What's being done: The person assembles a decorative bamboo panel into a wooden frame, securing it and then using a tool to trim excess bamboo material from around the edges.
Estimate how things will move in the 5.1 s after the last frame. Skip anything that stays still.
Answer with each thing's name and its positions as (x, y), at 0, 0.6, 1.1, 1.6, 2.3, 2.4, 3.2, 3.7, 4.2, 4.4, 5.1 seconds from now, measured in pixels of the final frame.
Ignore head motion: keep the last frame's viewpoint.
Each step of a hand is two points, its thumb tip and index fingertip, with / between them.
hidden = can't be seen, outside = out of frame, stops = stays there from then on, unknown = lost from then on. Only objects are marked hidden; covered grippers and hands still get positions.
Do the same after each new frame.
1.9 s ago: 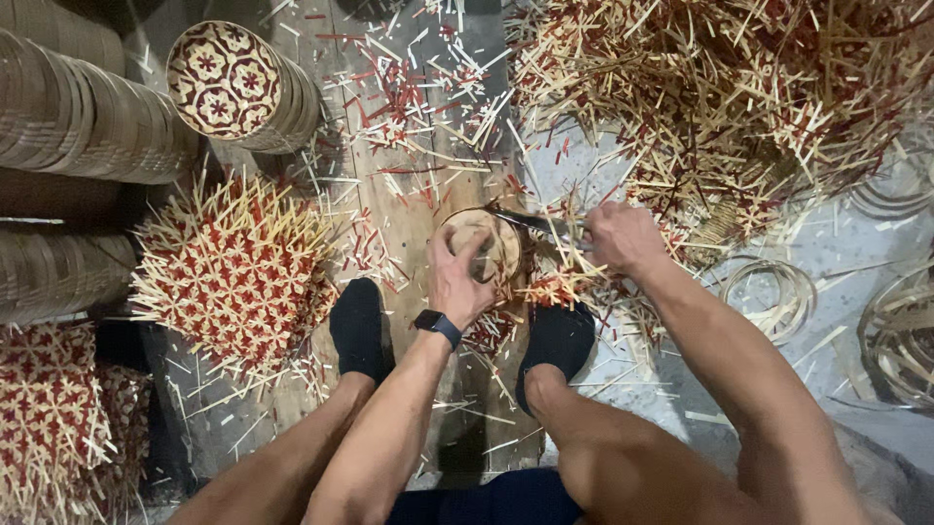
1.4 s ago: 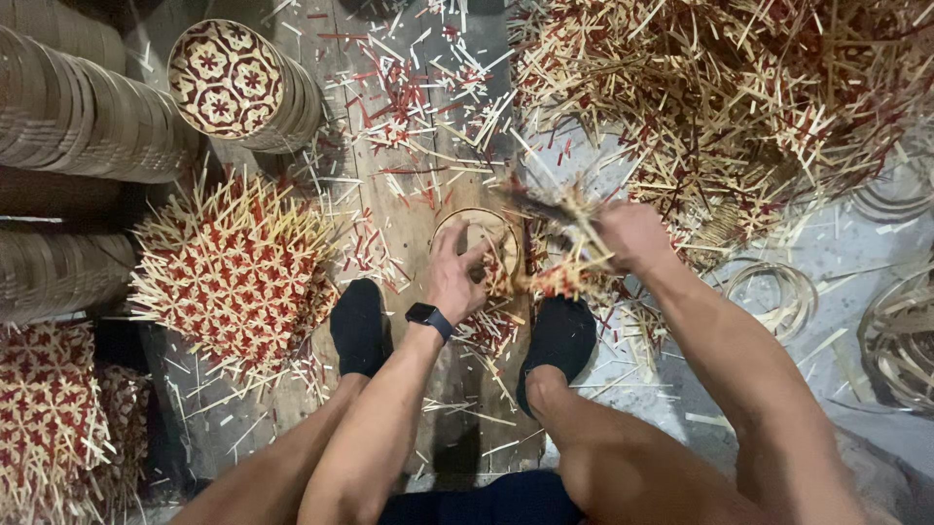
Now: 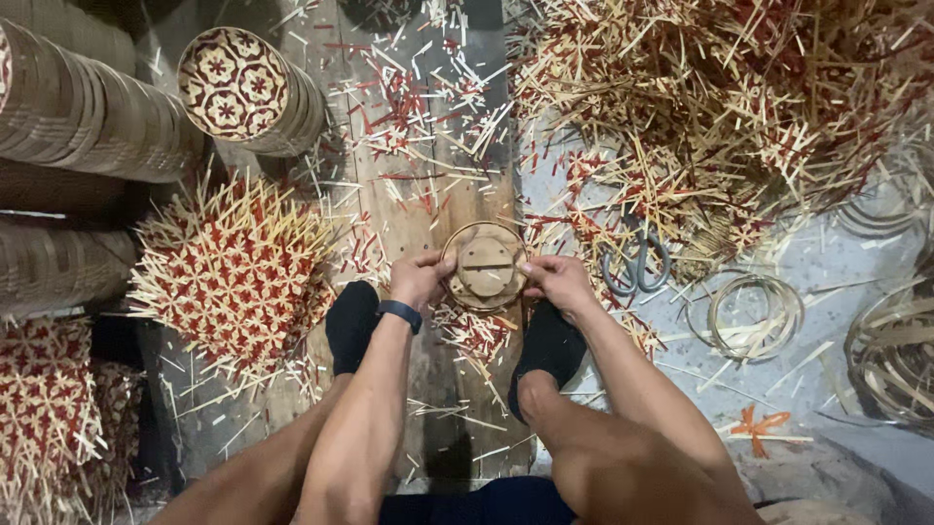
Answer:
round wooden mold with knob: (485, 265) (483, 260) (492, 260) (542, 247) (552, 249) (551, 248) (552, 254) (488, 239) (457, 226) (457, 226) hidden
round woven bamboo panel in a rim: (483, 265) (484, 264) (477, 256) (457, 264) (434, 241) (434, 241) (217, 54) (233, 54) stops
red and cream woven bamboo panel: (233, 277) (233, 277) (233, 277) (233, 277) (233, 277) (233, 277) (233, 277) (233, 277) (233, 277) (183, 246) (442, 222)
left hand: (453, 262)/(450, 257) (464, 290)/(467, 280) (468, 245)/(466, 232) (415, 237)/(424, 238) (390, 281)/(414, 273) (398, 277)/(415, 260) (252, 121)/(262, 109) (442, 214)/(439, 216) (268, 270)/(219, 221) (280, 274)/(253, 248) (467, 294)/(474, 266)
right hand: (523, 266)/(523, 269) (516, 276)/(522, 282) (477, 285)/(500, 234) (535, 269)/(549, 223) (553, 263)/(566, 225) (553, 263)/(566, 226) (550, 265)/(566, 233) (524, 224)/(498, 213) (500, 257)/(496, 263) (501, 260)/(497, 265) (504, 236)/(508, 224)

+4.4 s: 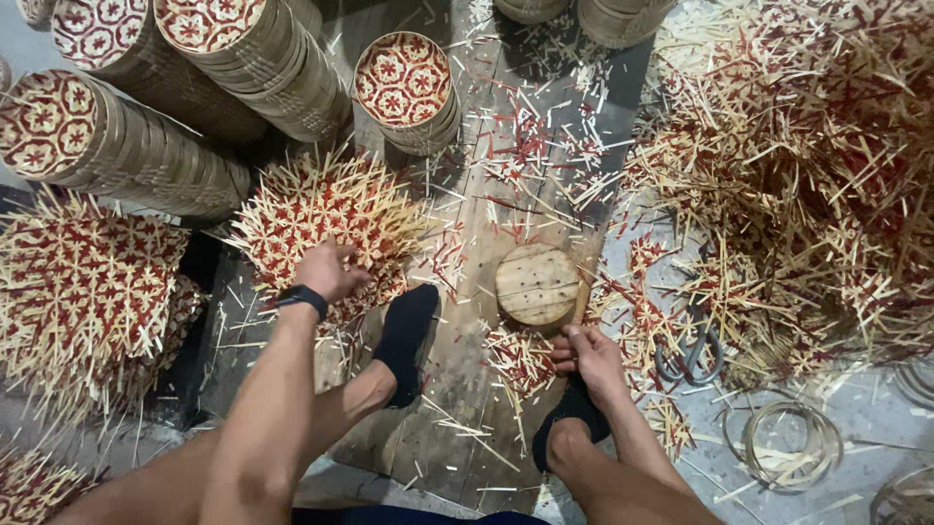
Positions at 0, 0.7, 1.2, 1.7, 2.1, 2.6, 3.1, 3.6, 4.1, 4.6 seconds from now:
red and cream woven bamboo panel: (324, 233) (550, 283) stops
thin bamboo ring: hidden hidden hidden (795, 441) (779, 449) (862, 471) (707, 409) (604, 394) (544, 308) (544, 303)
left hand: (370, 279)/(353, 248) (542, 352)/(557, 329) (491, 286)/(484, 282) (460, 266)/(435, 240) (443, 263)/(422, 238) (457, 245)/(439, 221) (639, 314)/(641, 317) (544, 252)/(547, 317) (483, 222)/(506, 234) (515, 240)/(505, 261)
right hand: (572, 330)/(564, 333) (585, 309)/(591, 298) (611, 311)/(616, 309) (755, 437)/(780, 444) (782, 406)/(771, 416) (816, 469)/(816, 464) (705, 356)/(714, 339) (566, 333)/(571, 323) (528, 370)/(537, 357) (599, 259)/(602, 295)

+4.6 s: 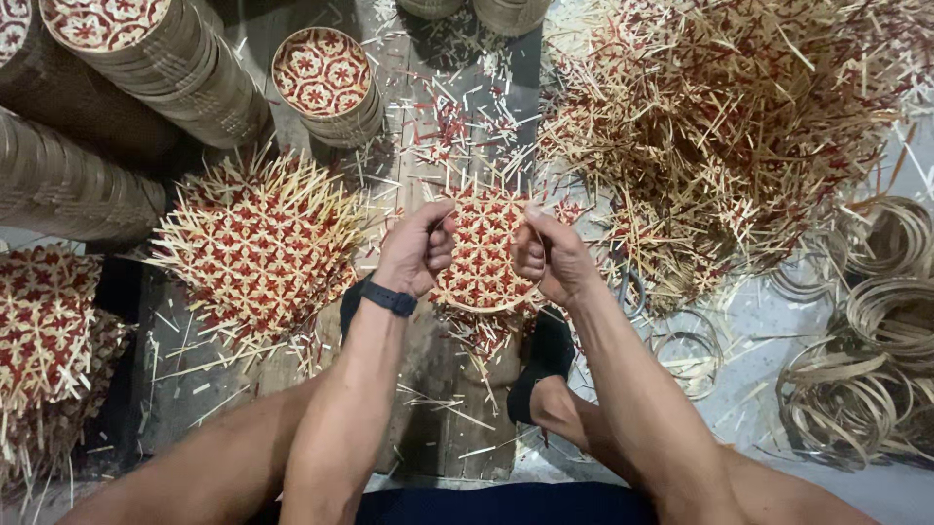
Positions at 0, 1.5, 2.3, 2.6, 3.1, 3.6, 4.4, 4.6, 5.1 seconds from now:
left hand: (449, 204)/(444, 225) (437, 244)/(431, 237) (433, 253)/(426, 249) (433, 252)/(426, 248) (438, 248)/(429, 244) (487, 216)/(490, 209) (485, 221)/(475, 220) (483, 221)/(470, 223) (439, 243)/(436, 242)
right hand: (529, 207)/(536, 240) (519, 246)/(520, 241) (517, 247)/(519, 242) (514, 249)/(517, 245) (516, 252)/(520, 247) (467, 293)/(466, 308) (511, 234)/(516, 247) (508, 216)/(512, 215) (454, 215)/(477, 222)

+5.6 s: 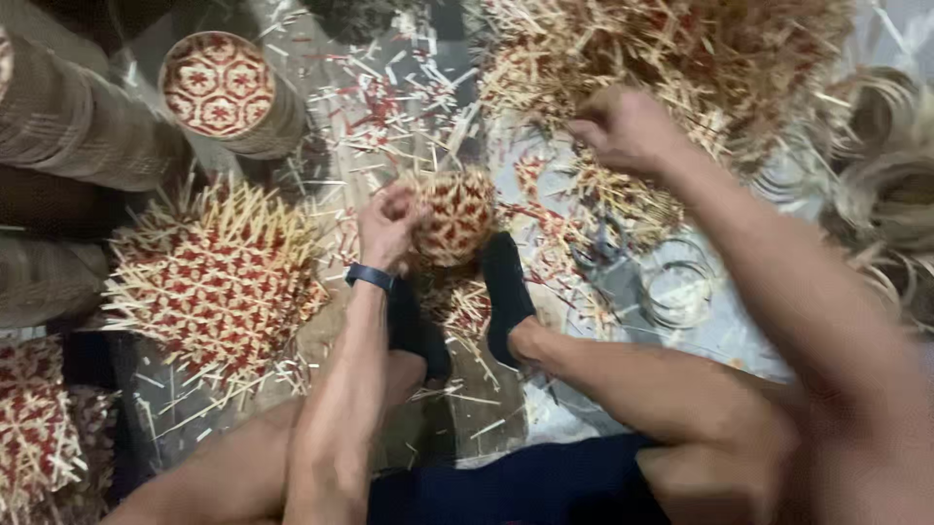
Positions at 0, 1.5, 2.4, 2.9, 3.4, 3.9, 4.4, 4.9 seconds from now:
large metal scissors: (610, 260) (515, 235) (530, 213) (522, 208) (519, 210) (521, 212) (528, 221) (531, 221)
round wooden mold with knob: hidden (449, 215) (462, 219) (460, 217) (470, 223) (465, 229) (472, 232) (473, 232)
red and cream woven bamboo panel: (454, 216) (452, 210) (462, 214) (459, 211) (470, 218) (465, 225) (469, 230) (471, 231)
thin bamboo ring: (454, 223) (452, 220) (463, 222) (459, 219) (470, 226) (465, 230) stops
left hand: (424, 213)/(410, 194) (483, 238)/(447, 200) (484, 251)/(463, 206) (490, 225)/(446, 204) (490, 239)/(464, 199) (479, 259)/(483, 215) (476, 262)/(470, 215) (487, 254)/(461, 211)
right hand: (577, 132)/(586, 130) (519, 259)/(544, 255) (541, 235)/(572, 219) (539, 230)/(568, 219) (537, 226)/(559, 202) (552, 218)/(561, 227) (559, 226)/(564, 219) (564, 236)/(569, 227)

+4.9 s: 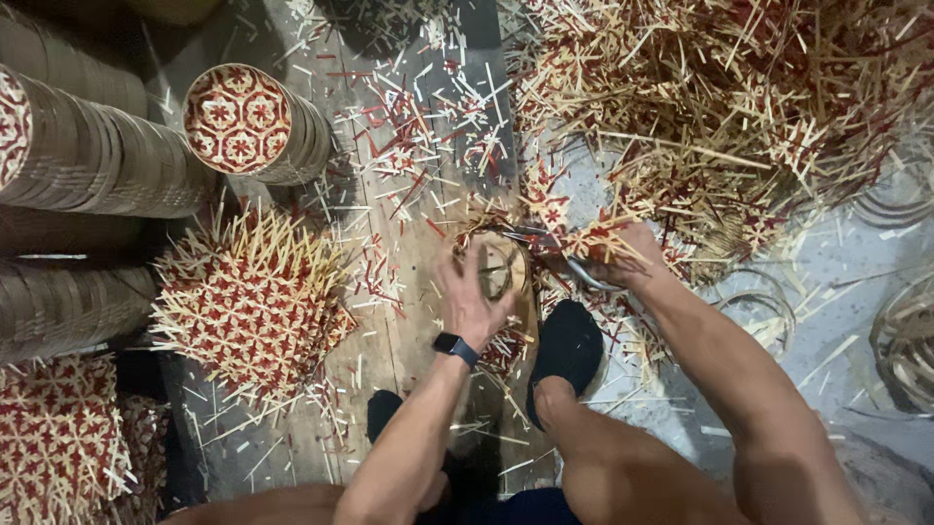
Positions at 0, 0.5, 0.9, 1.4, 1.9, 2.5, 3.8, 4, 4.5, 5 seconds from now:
large metal scissors: (556, 246) (556, 250) (559, 251) (568, 246) (638, 214) stops
round wooden mold with knob: (492, 265) (486, 263) (489, 268) (488, 269) (498, 277) (501, 275) (503, 271) (520, 267) (519, 266) (578, 257)
red and cream woven bamboo panel: (489, 265) (483, 263) (486, 268) (485, 269) (496, 275) (502, 274) (498, 270) (508, 258) (507, 256) (452, 254)
thin bamboo ring: (489, 268) (483, 264) (486, 268) (485, 269) (496, 275) (502, 274) (498, 270) (508, 258) (507, 256) (452, 254)
left hand: (508, 288)/(478, 244) (502, 282)/(466, 247) (502, 291)/(482, 251) (498, 295)/(493, 256) (482, 230)/(474, 226) (464, 236)/(459, 237) (471, 289)/(472, 277) (478, 293)/(476, 271) (491, 242)/(493, 229) (401, 256)/(409, 247)
right hand: (594, 260)/(599, 249) (586, 260)/(595, 250) (593, 257)/(599, 258) (594, 252)/(608, 265) (563, 270)/(571, 265) (535, 271)/(541, 270) (535, 280)/(541, 274) (509, 288)/(546, 247) (499, 286)/(531, 246) (574, 267)/(582, 248)

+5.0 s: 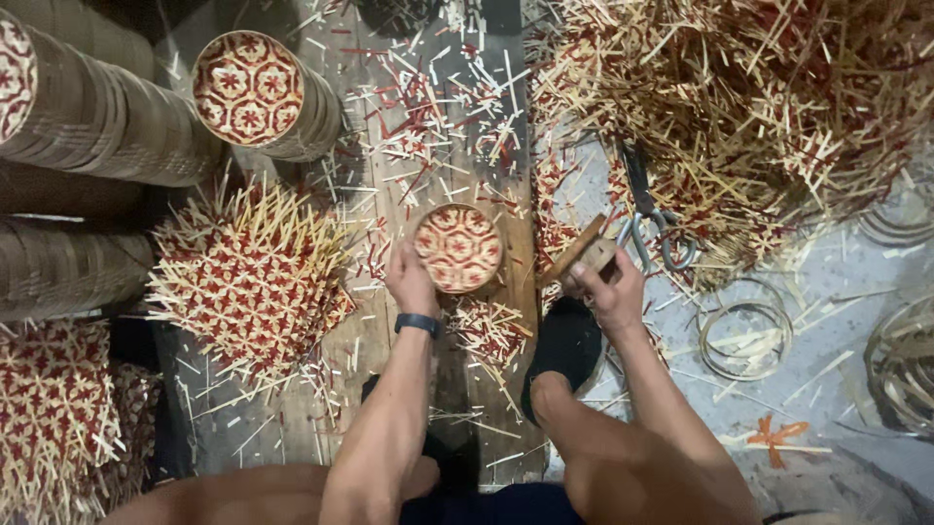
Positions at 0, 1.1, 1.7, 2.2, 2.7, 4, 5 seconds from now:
round wooden mold with knob: (584, 257) (574, 268) (511, 261) (476, 257) (476, 257) hidden hidden
red and cream woven bamboo panel: (457, 248) (247, 83) stops
thin bamboo ring: (457, 248) (247, 83) stops
red and cream woven bamboo panel: (251, 284) (251, 284) (251, 284) (251, 284) (243, 283) (474, 263) (464, 258)
thin bamboo ring: hidden hidden hidden hidden hidden (730, 351) (752, 361)
left hand: (406, 247)/(415, 239) (243, 137)/(261, 131) (403, 232)/(401, 216) (346, 277)/(303, 246) (291, 320)/(249, 292) (425, 273)/(412, 263) (377, 254)/(354, 239)
right hand: (580, 267)/(588, 248) (572, 276)/(585, 256) (558, 259)/(519, 247) (527, 279)/(526, 268) (534, 280)/(527, 284) (516, 266)/(522, 254) (694, 384)/(714, 380)

